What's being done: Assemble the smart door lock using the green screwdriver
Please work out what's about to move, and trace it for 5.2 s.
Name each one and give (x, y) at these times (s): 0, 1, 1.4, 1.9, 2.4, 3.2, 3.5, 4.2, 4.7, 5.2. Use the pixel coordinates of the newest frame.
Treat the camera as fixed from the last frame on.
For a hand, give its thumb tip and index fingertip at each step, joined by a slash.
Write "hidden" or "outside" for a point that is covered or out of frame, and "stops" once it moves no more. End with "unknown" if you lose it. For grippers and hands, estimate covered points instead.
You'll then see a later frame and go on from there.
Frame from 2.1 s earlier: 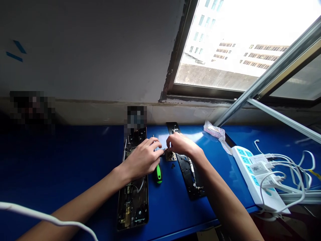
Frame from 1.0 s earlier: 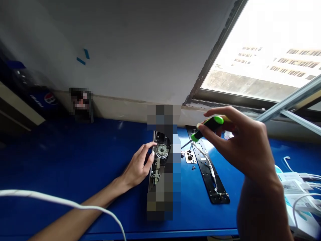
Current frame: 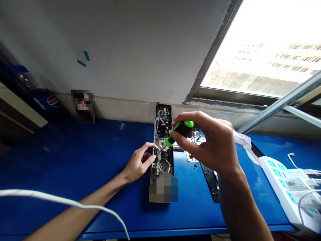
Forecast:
green and black screwdriver: (178, 133) (170, 137) (168, 137) (169, 138) (166, 138) (169, 135) (170, 134) (178, 133) (206, 140) (228, 145)
left hand: (157, 156)/(157, 150) (156, 156)/(159, 152) (156, 156)/(159, 151) (156, 156)/(158, 151) (156, 157)/(158, 151) (156, 157)/(159, 151) (156, 157)/(159, 151) (158, 155)/(160, 153) (179, 158)/(181, 159) (192, 162)/(189, 167)
right hand: (174, 134)/(174, 125) (159, 137)/(167, 135) (155, 138)/(159, 134) (164, 139)/(162, 135) (165, 141)/(153, 128) (163, 139)/(158, 126) (165, 137)/(160, 127) (177, 138)/(169, 123) (202, 143)/(193, 132) (220, 148)/(213, 137)

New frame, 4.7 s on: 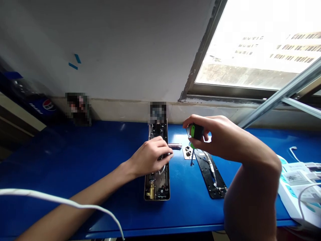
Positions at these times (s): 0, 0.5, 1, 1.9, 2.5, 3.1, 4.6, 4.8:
green and black screwdriver: (195, 137) (216, 140) (208, 138) (150, 139) (153, 139) (151, 138) (153, 134) (156, 133)
left hand: (171, 155)/(174, 157) (188, 160)/(184, 164) (179, 158)/(182, 158) (146, 159)/(151, 150) (147, 159)/(150, 148) (147, 159)/(151, 147) (148, 158)/(151, 148) (148, 156)/(151, 151)
right hand: (193, 139)/(183, 129) (212, 143)/(205, 134) (207, 142)/(199, 132) (145, 142)/(141, 134) (151, 139)/(139, 129) (149, 140)/(136, 128) (155, 138)/(141, 127) (157, 138)/(144, 125)

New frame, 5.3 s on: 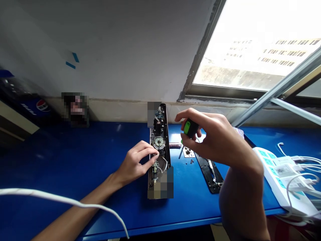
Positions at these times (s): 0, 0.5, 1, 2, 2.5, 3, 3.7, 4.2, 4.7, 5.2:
green and black screwdriver: (188, 132) (209, 142) (219, 140) (211, 132) (183, 133) (182, 135) (180, 141) (182, 136) (182, 136) (186, 133)
left hand: (157, 156)/(159, 155) (183, 158)/(180, 160) (186, 158)/(184, 160) (176, 155)/(183, 151) (161, 159)/(168, 148) (161, 158)/(166, 149) (162, 159)/(165, 144) stops
right hand: (185, 136)/(175, 123) (206, 145)/(198, 136) (216, 144)/(209, 135) (206, 137)/(201, 128) (178, 135)/(176, 130) (171, 137)/(179, 134) (176, 145)/(165, 132) (176, 138)/(169, 131) (175, 141)/(169, 131) (185, 136)/(173, 124)

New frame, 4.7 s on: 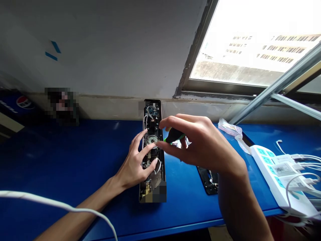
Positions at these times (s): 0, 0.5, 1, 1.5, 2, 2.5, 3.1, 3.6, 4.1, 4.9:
green and black screwdriver: (174, 136) (179, 132) (205, 131) (223, 139) (238, 139) (243, 140) (250, 140) (248, 141) (243, 140) (243, 141)
left hand: (155, 158)/(158, 144) (154, 158)/(158, 144) (155, 155)/(159, 155) (176, 153)/(174, 158) (179, 157)/(177, 161) (177, 153)/(175, 159) (180, 154)/(178, 160) (178, 154)/(177, 160) (180, 159)/(177, 159) (180, 157)/(178, 160)
right hand: (165, 142)/(159, 130) (177, 135)/(163, 122) (194, 134)/(183, 123) (207, 140)/(197, 129) (212, 141)/(201, 129) (215, 142)/(204, 129) (218, 142)/(206, 130) (217, 143)/(205, 130) stops

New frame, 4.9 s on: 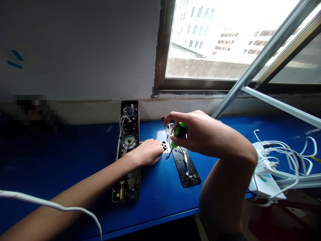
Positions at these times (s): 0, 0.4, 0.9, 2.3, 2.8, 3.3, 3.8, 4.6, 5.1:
green and black screwdriver: (178, 134) (178, 134) (179, 134) (149, 147) (146, 160) (144, 169) (141, 167) stops
open smart door lock body: (128, 151) (128, 151) (128, 151) (129, 155) (128, 161) (126, 167) (122, 167) (124, 165) (124, 165)
left hand: (158, 155)/(156, 158) (158, 156)/(156, 158) (159, 155)/(157, 158) (121, 143)/(122, 130) (118, 143)/(119, 130) (113, 151)/(115, 135) (114, 138)/(116, 125) (107, 137)/(110, 127) (108, 138)/(110, 127)
right hand: (174, 138)/(165, 127) (174, 138)/(166, 128) (173, 138)/(165, 129) (150, 146)/(144, 142) (142, 150)/(140, 148) (139, 154)/(143, 155) (139, 121)/(144, 127) (114, 129)/(114, 129) (113, 126)/(112, 130)

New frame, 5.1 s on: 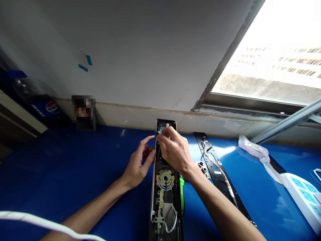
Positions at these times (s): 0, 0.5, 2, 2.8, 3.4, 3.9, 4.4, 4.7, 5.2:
left hand: (155, 151)/(155, 138) (156, 155)/(154, 159) (151, 149)/(149, 142) (156, 155)/(152, 140) (145, 150)/(145, 135) (155, 156)/(157, 140) (162, 158)/(162, 140) (162, 159)/(162, 140) (169, 155)/(169, 136)
right hand: (160, 139)/(155, 141) (158, 139)/(154, 140) (161, 153)/(153, 145) (160, 145)/(156, 145) (160, 153)/(148, 151) (165, 147)/(163, 143) (168, 146)/(167, 147) (167, 142)/(167, 143) (177, 152)/(177, 147)

